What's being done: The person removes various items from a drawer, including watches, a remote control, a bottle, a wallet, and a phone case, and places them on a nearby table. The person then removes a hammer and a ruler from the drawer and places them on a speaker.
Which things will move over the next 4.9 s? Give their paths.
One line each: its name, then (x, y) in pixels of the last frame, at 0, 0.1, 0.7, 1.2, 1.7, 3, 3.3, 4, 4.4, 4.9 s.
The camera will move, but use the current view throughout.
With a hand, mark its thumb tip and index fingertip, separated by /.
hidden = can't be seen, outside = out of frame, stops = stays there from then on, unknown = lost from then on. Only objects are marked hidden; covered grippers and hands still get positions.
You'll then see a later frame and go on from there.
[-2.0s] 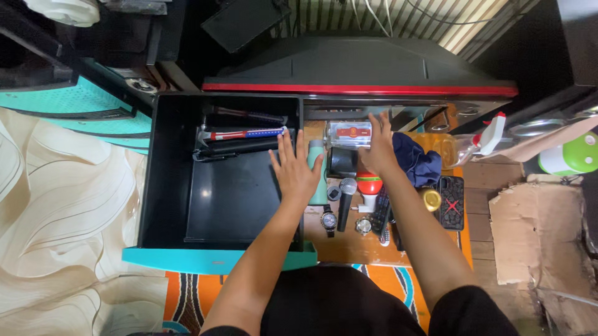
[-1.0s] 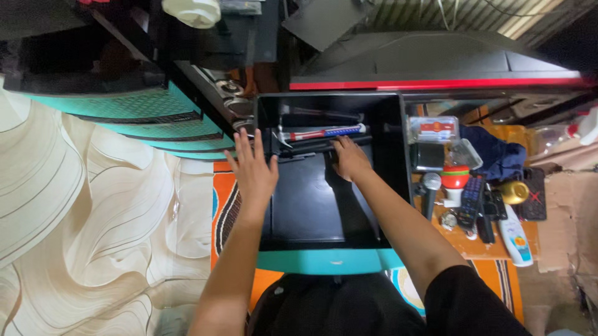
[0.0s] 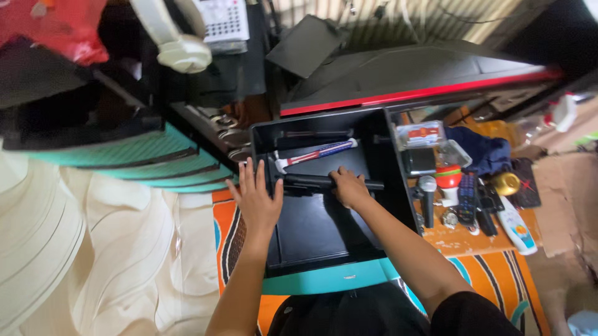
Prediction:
black folded tripod stick: (331, 182) (336, 181) (404, 200) (502, 247) outside outside outside outside outside outside
left hand: (281, 181)/(261, 161) (299, 188)/(283, 163) (368, 221)/(358, 203) (458, 260)/(455, 225) (551, 325)/(567, 296) outside outside outside outside outside
right hand: (334, 192)/(330, 177) (338, 193)/(334, 176) (384, 217)/(380, 187) (456, 259)/(462, 234) outside outside outside outside outside outside

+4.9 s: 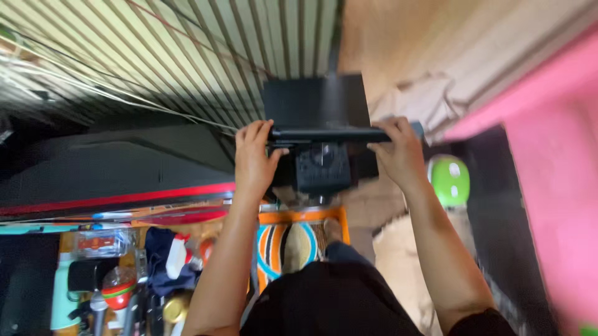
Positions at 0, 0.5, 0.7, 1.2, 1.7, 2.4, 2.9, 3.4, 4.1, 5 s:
black folded tripod stick: (331, 135) (295, 106) (290, 101) (287, 97) (287, 97) hidden hidden hidden hidden hidden
red, white and blue claw hammer: (38, 214) (38, 214) (38, 214) (38, 214) (38, 214) (38, 214) (38, 214) (38, 214) (38, 214) outside
left hand: (285, 154)/(270, 124) (261, 131)/(242, 104) (255, 127)/(234, 98) (246, 156)/(213, 131) outside outside outside outside outside outside
right hand: (370, 147)/(375, 125) (332, 111)/(331, 91) (326, 108)/(325, 88) (304, 113)/(299, 80) (219, 277)/(196, 253) outside outside outside outside outside

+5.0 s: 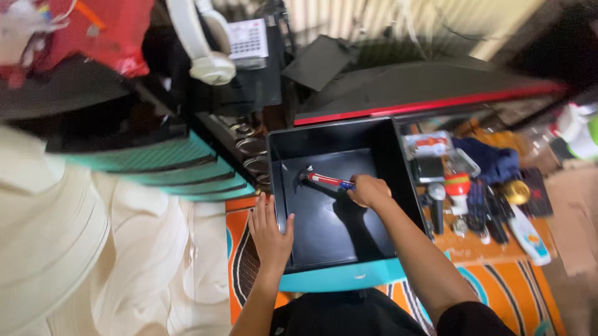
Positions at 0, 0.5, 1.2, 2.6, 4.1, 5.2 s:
red, white and blue claw hammer: (340, 184) (361, 244) (422, 240) (490, 264) outside outside
left hand: (291, 215)/(270, 195) (333, 239)/(322, 211) (402, 244)/(387, 209) (448, 236)/(426, 202) outside outside
right hand: (350, 194)/(353, 183) (390, 265)/(392, 255) (440, 252)/(451, 239) (552, 299)/(564, 286) outside outside

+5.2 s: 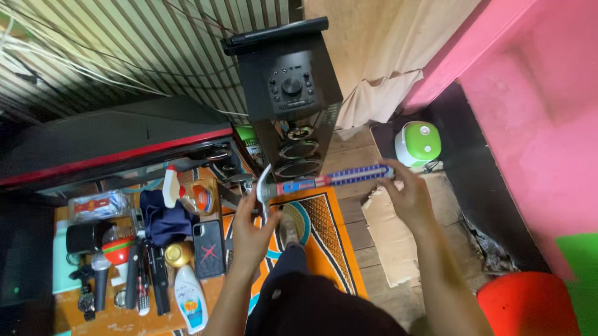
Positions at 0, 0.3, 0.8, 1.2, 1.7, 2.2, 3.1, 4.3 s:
red, white and blue claw hammer: (325, 180) (303, 121) (280, 69) (268, 63) (267, 57) (267, 57) hidden hidden
left hand: (280, 213)/(260, 183) (261, 149)/(244, 130) (246, 97)/(229, 88) (236, 93)/(218, 89) (240, 111)/(218, 104) (223, 288)/(202, 291) outside outside
right hand: (379, 180)/(381, 164) (350, 118)/(352, 99) (319, 60)/(318, 45) (304, 53)/(302, 41) (288, 57)/(284, 46) (245, 217)/(229, 208) outside outside

